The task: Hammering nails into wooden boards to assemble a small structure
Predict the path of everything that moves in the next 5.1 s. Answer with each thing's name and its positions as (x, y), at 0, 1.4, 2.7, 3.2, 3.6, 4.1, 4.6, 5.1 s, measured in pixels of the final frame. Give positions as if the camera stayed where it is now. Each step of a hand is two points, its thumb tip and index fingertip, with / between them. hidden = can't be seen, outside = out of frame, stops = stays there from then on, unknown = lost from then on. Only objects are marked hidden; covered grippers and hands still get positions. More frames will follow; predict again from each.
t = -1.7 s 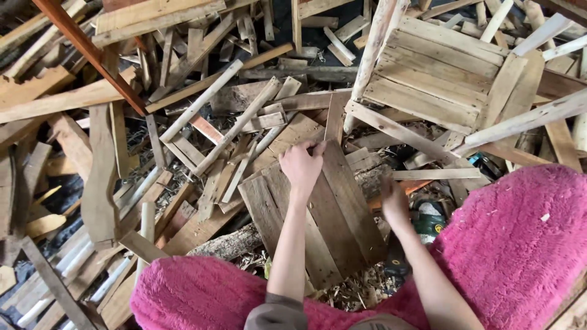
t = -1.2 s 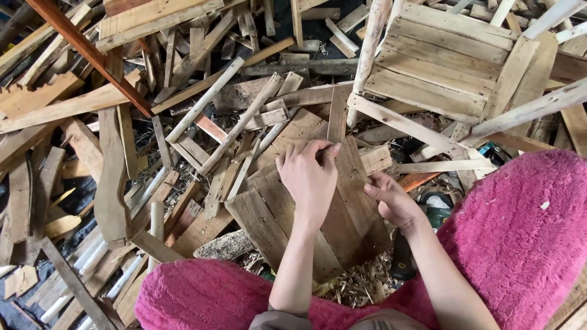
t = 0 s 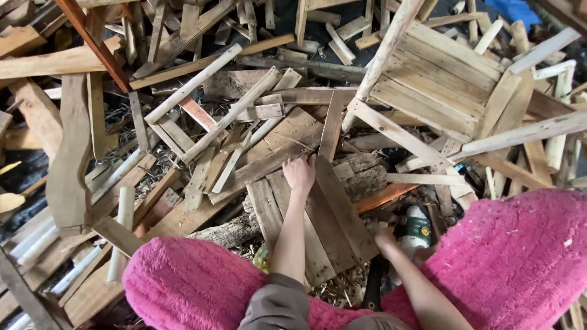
claw hammer with black grip: (376, 261) (362, 197) (357, 200) (354, 197) (353, 184) (392, 231) (389, 260) (376, 268)
left hand: (314, 157)/(308, 165) (311, 158)/(308, 163) (292, 164)/(291, 153) (289, 164)/(286, 145) (291, 166)/(285, 146) (308, 154)/(302, 160) stops
right hand: (378, 227)/(394, 230) (349, 190)/(339, 169) (338, 181)/(338, 172) (337, 177)/(337, 169) (342, 165)/(341, 153) (374, 206)/(380, 193) (373, 222)/(380, 226) (346, 214)/(351, 214)

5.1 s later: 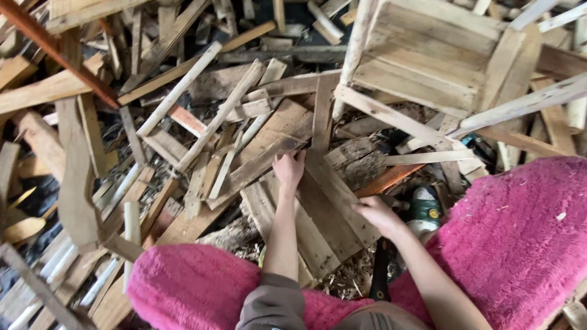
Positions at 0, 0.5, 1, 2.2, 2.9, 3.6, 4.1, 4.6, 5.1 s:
slatted wooden panel: (310, 215) (310, 215) (306, 211) (315, 199) (328, 201) (322, 216) (328, 215) stops
left hand: (304, 152)/(301, 154) (250, 166)/(248, 167) (258, 207)/(269, 226) (250, 219)/(265, 234) (255, 221)/(268, 242) (275, 204)/(277, 220) (306, 169)/(299, 165) (322, 168)/(307, 171) (313, 162)/(312, 162)
right hand: (348, 207)/(355, 206) (354, 201)/(353, 204) (355, 184)/(356, 198) (353, 180)/(358, 182) (338, 187)/(360, 175) (333, 193)/(352, 194) (336, 197)/(356, 199) (337, 194)/(358, 196) (342, 191)/(360, 206)

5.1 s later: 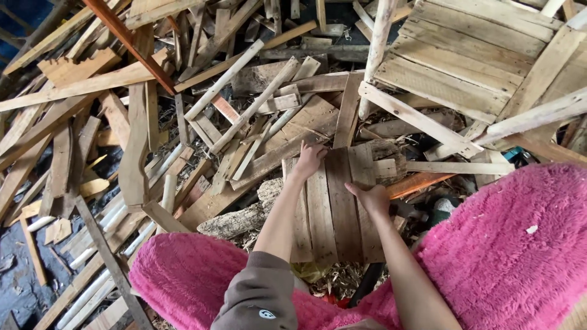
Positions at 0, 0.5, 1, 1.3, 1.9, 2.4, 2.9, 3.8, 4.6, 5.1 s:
left hand: (329, 151)/(329, 151) (329, 155)/(325, 154) (276, 143)/(277, 140) (290, 155)/(284, 146) (315, 195)/(302, 149) (317, 197)/(304, 150) (264, 186)/(263, 188) (279, 246)/(278, 249) (275, 236)/(276, 231) (272, 198)/(271, 188)
right hand: (349, 182)/(367, 200) (347, 182)/(366, 202) (345, 186)/(371, 187) (343, 183)/(367, 190) (337, 184)/(365, 187) (329, 215)/(326, 180) (327, 223)/(330, 180) (330, 222)/(331, 181) (328, 191)/(340, 173) (325, 181)/(341, 173)

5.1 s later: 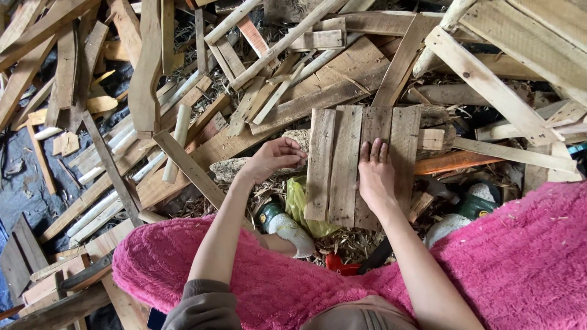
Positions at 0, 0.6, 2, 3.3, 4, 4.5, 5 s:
claw hammer with black grip: (396, 237) (396, 237) (396, 237) (396, 237) (396, 237) (406, 238) (426, 233)
left hand: (299, 157)/(299, 146) (315, 154)/(318, 150) (368, 133)/(365, 126) (371, 132)/(370, 128) (374, 133)/(371, 128) (372, 132)/(367, 129) (370, 130)/(365, 126)
right hand: (363, 148)/(383, 141) (356, 188)/(366, 143) (363, 169)/(375, 152) (356, 189)/(364, 155) (430, 166)/(441, 154) (429, 208)/(424, 198) (448, 191)/(453, 200)

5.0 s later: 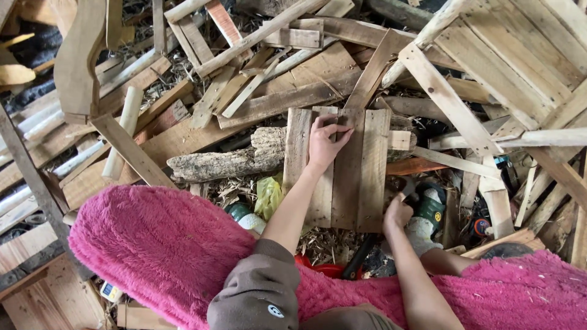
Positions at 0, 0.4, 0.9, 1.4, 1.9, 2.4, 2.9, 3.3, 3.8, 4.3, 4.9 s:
slatted wooden panel: (335, 169) (336, 159) (332, 156) (329, 173) (325, 167) (315, 154) (333, 155) (327, 161) (329, 169) stops
claw hammer with black grip: (382, 229) (426, 201) (421, 160) (409, 146) (407, 146) (405, 144) (429, 162) (413, 154) (397, 137) (398, 140) (411, 147)
left hand: (352, 132)/(348, 128) (351, 131)/(348, 128) (347, 127)/(343, 126) (351, 127)/(344, 124) (347, 117)/(343, 116) (342, 121)/(336, 117) (363, 109)/(359, 107) (344, 99)/(340, 96) (340, 102)/(339, 96) (342, 102)/(341, 96) (339, 97)/(337, 94)
right hand: (400, 192)/(400, 200) (444, 164)/(432, 172) (419, 153)/(424, 147) (401, 142)/(410, 148) (403, 143)/(410, 154) (405, 140)/(416, 149) (424, 154)/(431, 166) (416, 151)/(421, 156) (410, 139)/(403, 131) (411, 137)/(411, 125) (417, 149)/(414, 137)

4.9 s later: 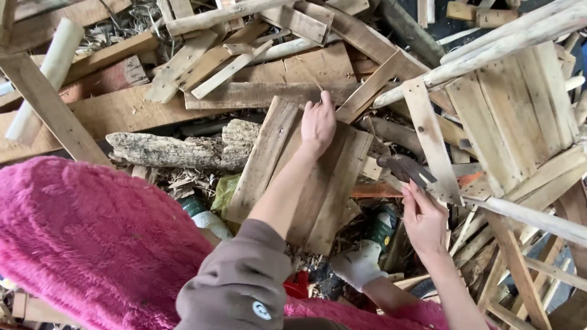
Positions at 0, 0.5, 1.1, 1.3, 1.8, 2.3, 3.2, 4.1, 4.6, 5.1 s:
slatted wooden panel: (299, 176) (309, 167) (306, 173) (305, 173) (305, 175) (304, 175) (317, 188) (317, 185) (312, 187) (316, 181)
claw hammer with black grip: (417, 200) (417, 201) (403, 175) (382, 176) (385, 175) (384, 175) (389, 204) (392, 231) (380, 218) (432, 207)
left hand: (330, 105)/(328, 100) (331, 93)/(324, 88) (328, 102)/(324, 95) (326, 102)/(323, 93) (323, 103)/(321, 96) (322, 102)/(322, 93) (346, 135)/(338, 129) (343, 144)/(333, 138) (342, 151)/(335, 143) (344, 143)/(334, 136)
right hand: (404, 190)/(404, 177) (405, 192)/(406, 177) (393, 165)/(392, 153) (370, 166)/(370, 160) (378, 164)/(376, 155) (373, 165)/(372, 152) (385, 180)/(397, 163) (408, 185)/(429, 169) (378, 177)/(400, 154) (408, 168)/(417, 132)

